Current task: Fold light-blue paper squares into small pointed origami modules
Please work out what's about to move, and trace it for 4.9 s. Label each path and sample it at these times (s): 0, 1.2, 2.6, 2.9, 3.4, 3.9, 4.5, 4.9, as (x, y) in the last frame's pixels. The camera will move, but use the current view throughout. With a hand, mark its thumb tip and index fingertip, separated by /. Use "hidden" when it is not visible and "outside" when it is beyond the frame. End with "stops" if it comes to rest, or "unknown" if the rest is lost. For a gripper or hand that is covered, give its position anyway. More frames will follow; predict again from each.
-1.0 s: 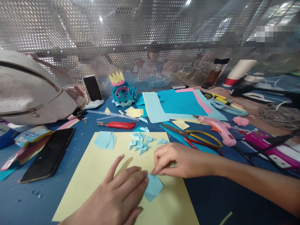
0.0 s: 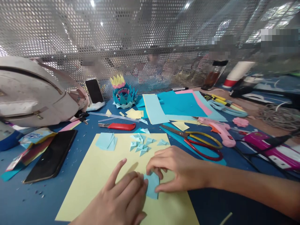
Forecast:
left hand: (150, 206)/(149, 183) (145, 207)/(149, 181) (151, 214)/(149, 182) (151, 215)/(149, 183) (149, 214)/(150, 183) (148, 218)/(149, 182) (150, 224)/(151, 183) (149, 221)/(150, 184)
right hand: (154, 185)/(150, 176) (152, 169)/(154, 172) (153, 170)/(155, 171) (150, 168)/(154, 171) (150, 174)/(158, 177) (167, 178)/(176, 185) (154, 175)/(154, 171) (155, 169)/(156, 172)

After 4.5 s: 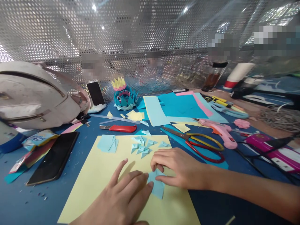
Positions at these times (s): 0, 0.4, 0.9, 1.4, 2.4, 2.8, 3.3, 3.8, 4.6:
light-blue origami paper square: (157, 184) (157, 186) (155, 190) (155, 192) (151, 191) (151, 192) (148, 187) stops
left hand: outside/(153, 186) (151, 224)/(151, 186) (146, 205)/(152, 185) (147, 208)/(152, 184) (145, 198)/(151, 183) (140, 196)/(151, 185) (141, 201)/(153, 194) (139, 200)/(154, 195) (143, 202)/(153, 191)
right hand: (155, 177)/(156, 173) (156, 171)/(158, 174) (159, 182)/(155, 186) (156, 186)/(153, 190) (151, 187)/(153, 188) (161, 185)/(153, 192) (156, 185)/(157, 186) (153, 189)/(157, 185) (154, 184)/(156, 183)

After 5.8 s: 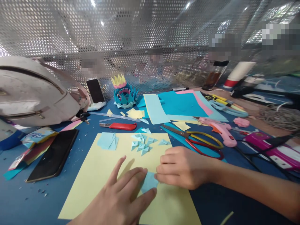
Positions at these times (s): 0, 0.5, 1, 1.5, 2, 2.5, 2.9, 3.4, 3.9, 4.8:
light-blue origami paper square: (150, 182) (154, 192) (156, 193) (159, 191) (160, 190) (160, 187) (160, 183) (163, 187) (162, 184) (162, 184)
left hand: (144, 198)/(154, 190) (147, 196)/(151, 191) (146, 194)/(152, 192) (153, 209)/(154, 192) (152, 208)/(153, 191) (153, 211)/(155, 193) (152, 207)/(155, 193) (150, 208)/(156, 193) (151, 210)/(155, 190) (155, 223)/(154, 189)
right hand: (161, 177)/(158, 178) (158, 177)/(160, 180) (157, 184)/(160, 180) (156, 178)/(156, 182) (162, 180)/(175, 180) (158, 175)/(158, 172) (156, 174)/(156, 175) (155, 179)/(155, 178) (155, 171)/(156, 174) (161, 168)/(161, 174)

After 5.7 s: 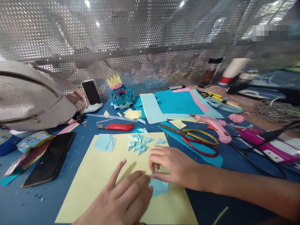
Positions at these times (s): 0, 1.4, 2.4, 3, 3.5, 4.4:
left hand: outside/(150, 189) (151, 224)/(151, 190) (149, 219)/(151, 187) (150, 222)/(149, 186) (149, 220)/(149, 187) outside/(149, 185)
right hand: (148, 177)/(154, 172) (156, 182)/(155, 174) (153, 167)/(154, 173) (155, 171)/(154, 174) (152, 170)/(156, 169) (159, 179)/(164, 177)

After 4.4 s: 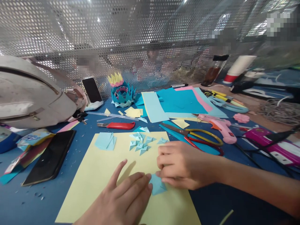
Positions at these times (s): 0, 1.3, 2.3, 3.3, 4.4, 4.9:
light-blue origami paper square: (157, 184) (157, 184) (156, 184) (157, 188) stops
left hand: outside/(151, 186) outside/(153, 190) (150, 213)/(153, 189) (151, 222)/(153, 190) (149, 221)/(158, 200) outside/(155, 200)
right hand: (162, 180)/(167, 178) (155, 175)/(158, 176) (158, 182)/(160, 173) (162, 180)/(159, 183) (160, 192)/(158, 190) (165, 197)/(165, 199)

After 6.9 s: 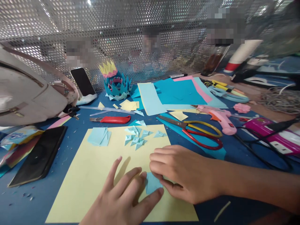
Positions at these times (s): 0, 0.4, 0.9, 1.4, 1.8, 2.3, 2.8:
left hand: (147, 204)/(163, 190) (147, 200)/(163, 189) (151, 209)/(162, 190) (147, 210)/(156, 192) (149, 212)/(156, 191) (147, 202)/(161, 189) (148, 199)/(162, 188)
right hand: (162, 180)/(162, 180) (165, 169)/(163, 177) (173, 178)/(166, 183) (165, 184)/(171, 184) (159, 181)/(159, 186) (157, 186)/(159, 183) (167, 190)/(161, 180)

